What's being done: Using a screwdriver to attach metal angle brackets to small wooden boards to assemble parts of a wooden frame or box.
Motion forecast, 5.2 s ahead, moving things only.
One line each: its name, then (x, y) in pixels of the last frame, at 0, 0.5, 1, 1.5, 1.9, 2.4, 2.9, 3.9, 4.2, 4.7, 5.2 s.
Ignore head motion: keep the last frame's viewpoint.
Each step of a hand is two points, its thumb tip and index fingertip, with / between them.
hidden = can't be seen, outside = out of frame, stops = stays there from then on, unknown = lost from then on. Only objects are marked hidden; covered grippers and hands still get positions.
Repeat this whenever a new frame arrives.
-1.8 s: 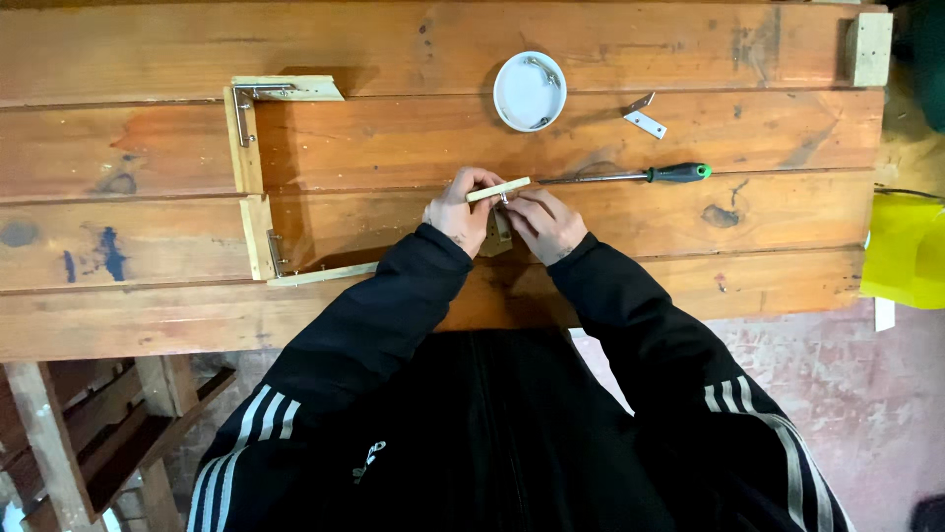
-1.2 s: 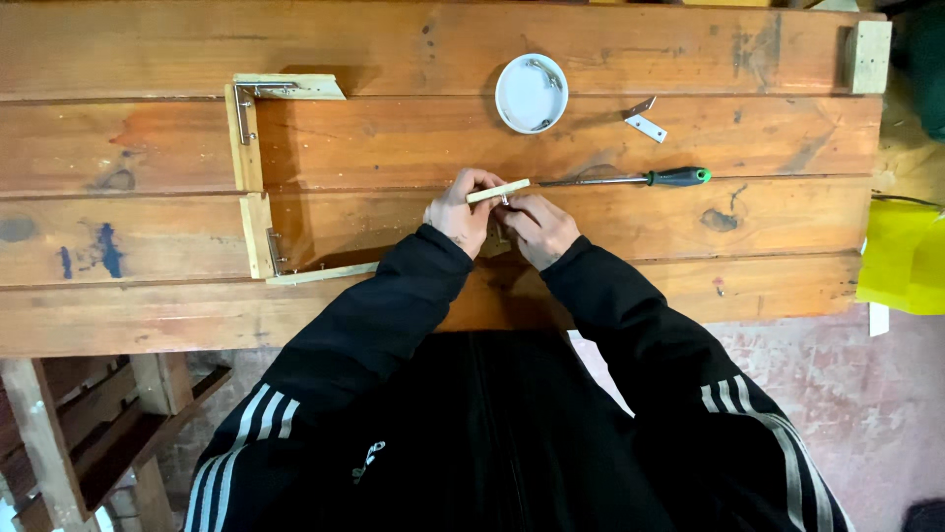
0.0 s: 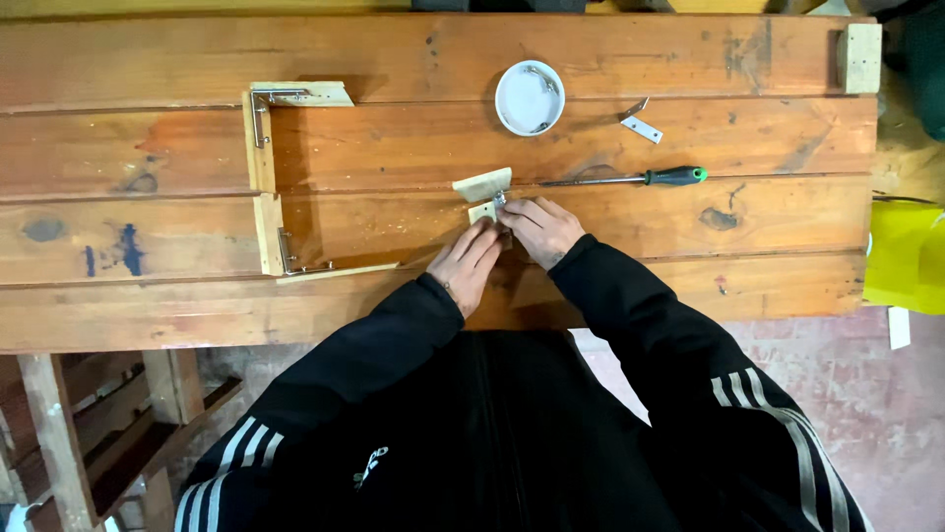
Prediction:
screwdriver with black and green handle: (647, 177) (647, 177) (665, 243) (606, 263) (555, 273) (543, 270) (531, 267) (532, 252) (566, 250) (584, 207) (563, 197)
left hand: (495, 258)/(505, 239) (500, 264)/(506, 241) (516, 245)/(509, 223) (515, 235)/(510, 225) (514, 236)/(509, 227) (513, 236)/(500, 236) (512, 235)/(502, 231) (514, 235)/(503, 225) (512, 235)/(506, 217) stops
right hand: (506, 219)/(500, 217) (609, 188)/(623, 187) (704, 246)/(719, 224) (647, 264)/(668, 244) (559, 256)/(570, 221) (514, 256)/(544, 251) (524, 251)/(565, 242) (538, 261)/(568, 226) (574, 242)/(583, 217) (603, 203)/(617, 177) (583, 180)/(589, 168)

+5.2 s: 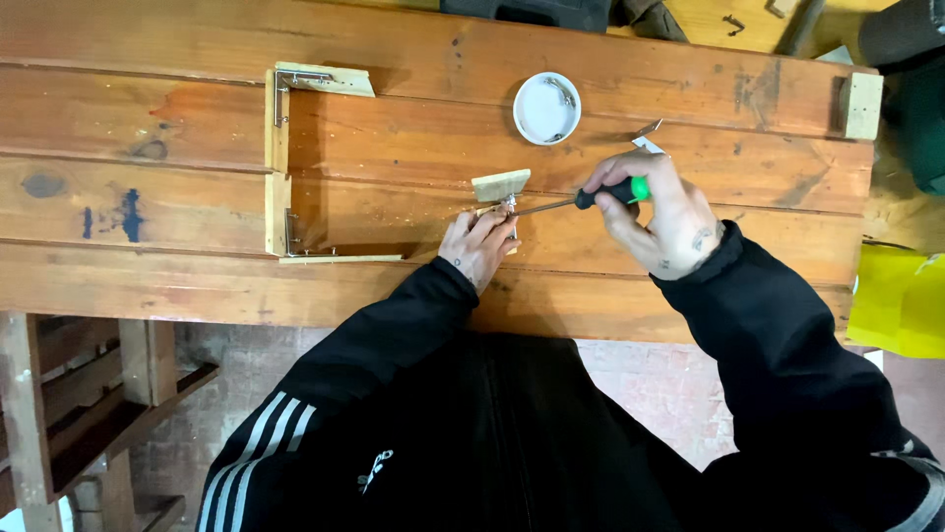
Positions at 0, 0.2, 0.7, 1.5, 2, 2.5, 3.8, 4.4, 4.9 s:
screwdriver with black and green handle: (583, 199) (583, 197) (556, 198) (550, 198) (531, 213) (552, 192) (551, 204) (566, 192) (579, 198)
right hand: (599, 189)/(607, 178) (599, 184)/(609, 176) (567, 195)/(568, 172) (546, 203)/(564, 182) (518, 227)/(560, 198) (549, 215)/(555, 165) (560, 212)/(595, 192) (549, 193)/(614, 200) (556, 210)/(621, 206)

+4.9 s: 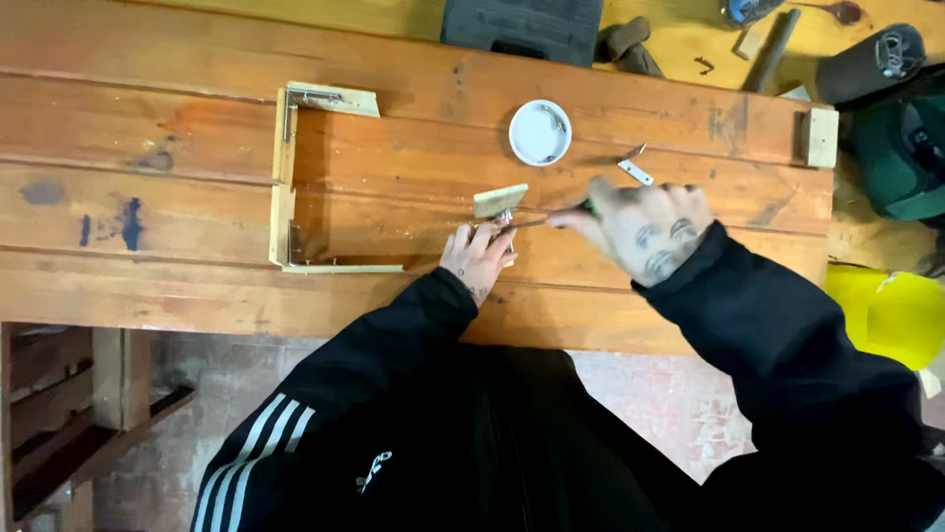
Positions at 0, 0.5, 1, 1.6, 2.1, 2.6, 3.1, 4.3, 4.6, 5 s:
wooden corner assembly with metal bracket: (501, 210) (494, 210) (499, 219) (492, 218) (482, 218) (497, 240) (527, 239) (468, 131) (475, 133) (466, 120)
screwdriver with black and green handle: (573, 211) (633, 214) (618, 212) stops
left hand: (517, 254)/(513, 229) (517, 257)/(517, 236) (493, 261)/(489, 251) (496, 267)/(480, 241) (479, 235)/(454, 218) (500, 234)/(486, 217) (482, 239)/(450, 197) (387, 107)/(388, 104) (401, 109)/(403, 100) (395, 95)/(393, 89)
right hand: (556, 218)/(616, 213) (655, 221)/(670, 206) (630, 219)/(636, 215) (497, 219)/(508, 204) (501, 215)/(497, 199) (515, 242)/(520, 213) (545, 233)/(551, 220) (472, 189)/(513, 157) (490, 189)/(522, 150) (484, 171)/(513, 130)

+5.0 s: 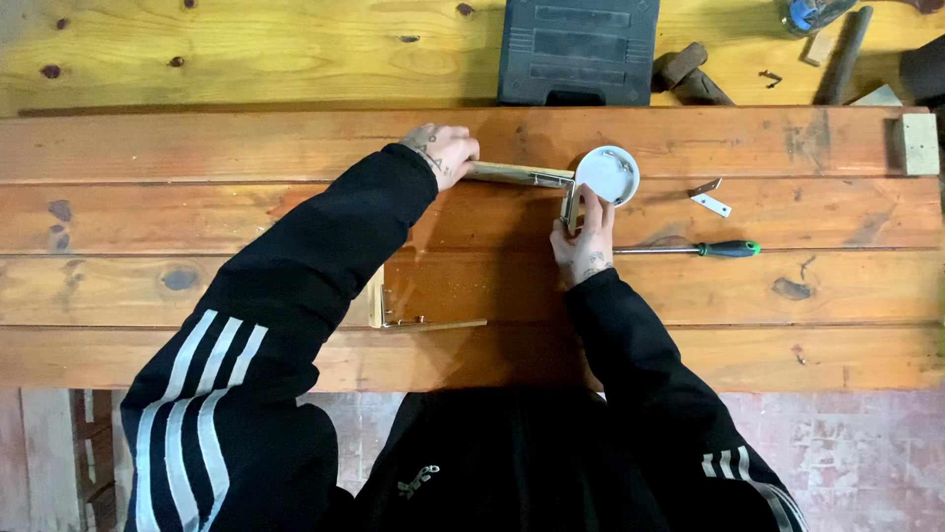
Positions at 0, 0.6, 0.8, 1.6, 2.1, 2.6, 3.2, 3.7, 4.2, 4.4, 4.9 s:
longer wooden board with holes: (918, 143) (918, 143) (918, 143) (918, 143) (918, 143) (918, 143) (918, 143) (918, 143) (916, 116) (775, 234) (664, 326)
left hand: (471, 167)/(468, 162) (467, 169)/(465, 157) (471, 172)/(465, 159) (464, 176)/(459, 162) (456, 151)/(443, 143) (403, 128)/(405, 128) (620, 462)/(632, 448) (765, 434)/(754, 414) (735, 394)/(729, 371) (690, 349)/(646, 311) (605, 329)/(584, 301)
right hand: (559, 225)/(585, 185) (560, 227)/(583, 190) (567, 222)/(585, 189) (563, 223)/(592, 188) (555, 226)/(585, 191) (570, 239)/(606, 205) (625, 333)/(621, 324) (930, 198)/(937, 186) (903, 117)/(910, 118) (783, 218)/(770, 203) (665, 300)/(659, 291)

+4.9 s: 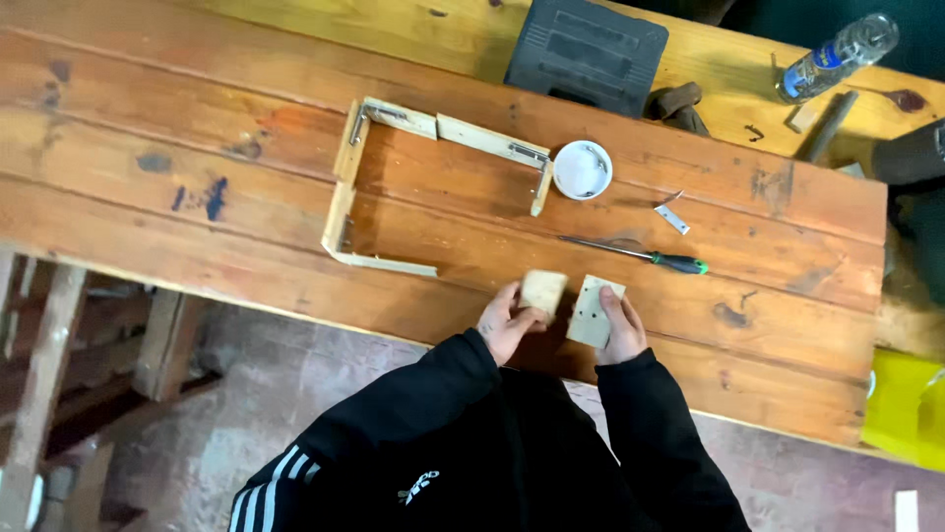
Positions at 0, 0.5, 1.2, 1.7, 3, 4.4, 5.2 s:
longer wooden board with holes: (595, 312) (562, 324) (559, 326) (559, 326) (559, 290) (587, 293) (561, 309)
shorter wooden board with holes: (540, 294) (531, 296) (537, 290) (530, 285) (670, 316) stops
left hand: (543, 311)/(532, 284) (518, 306)/(518, 283) (518, 275)/(532, 273) (508, 266)/(522, 263) (542, 322)/(553, 275) (552, 306)/(557, 293) (539, 336)/(537, 312)
right hand: (603, 290)/(600, 284) (575, 312)/(583, 295) (645, 276)/(628, 320) (639, 277)/(625, 321) (645, 314)/(650, 303) (638, 295)/(618, 266) (581, 303)/(582, 289)

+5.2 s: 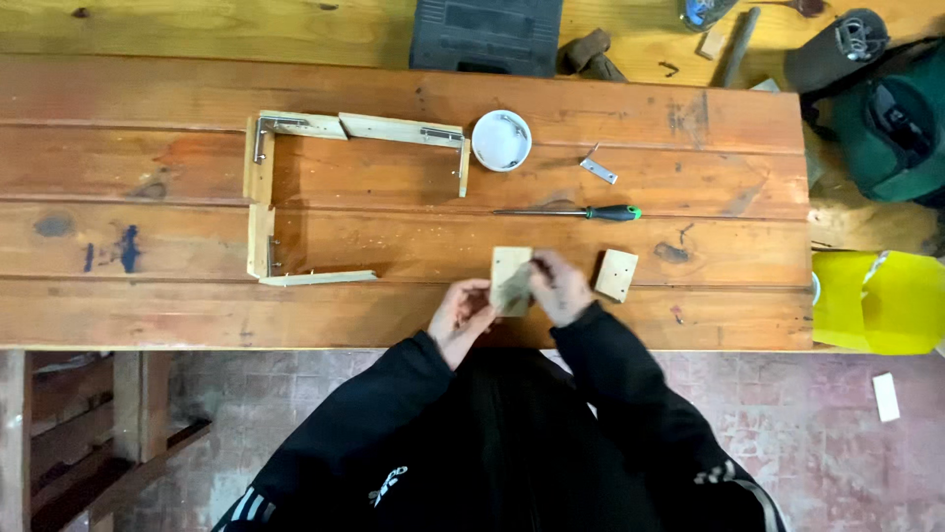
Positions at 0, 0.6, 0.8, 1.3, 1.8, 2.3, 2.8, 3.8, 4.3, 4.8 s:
longer wooden board with holes: (511, 281) (477, 265) (481, 263) (486, 260) (494, 275) (508, 274) (506, 273) (510, 242) stops
metal angle bracket: (596, 167) (585, 167) (593, 171) (546, 242) (518, 250) (496, 259) (498, 260) (497, 231) stops
left hand: (491, 313)/(486, 290) (457, 277)/(457, 255) (491, 288)/(464, 252) (509, 288)/(472, 252) (500, 319)/(475, 269) (496, 302)/(493, 285) (494, 295)/(490, 257) (510, 277)/(496, 254) stops
right hand: (530, 271)/(528, 256) (578, 155)/(579, 149) (584, 151)/(587, 145) (541, 223)/(548, 215) (521, 233)/(528, 226) (490, 240)/(489, 237) (491, 234)/(488, 232) (515, 124)/(522, 125) (513, 142)/(523, 127) (522, 237)/(516, 230)

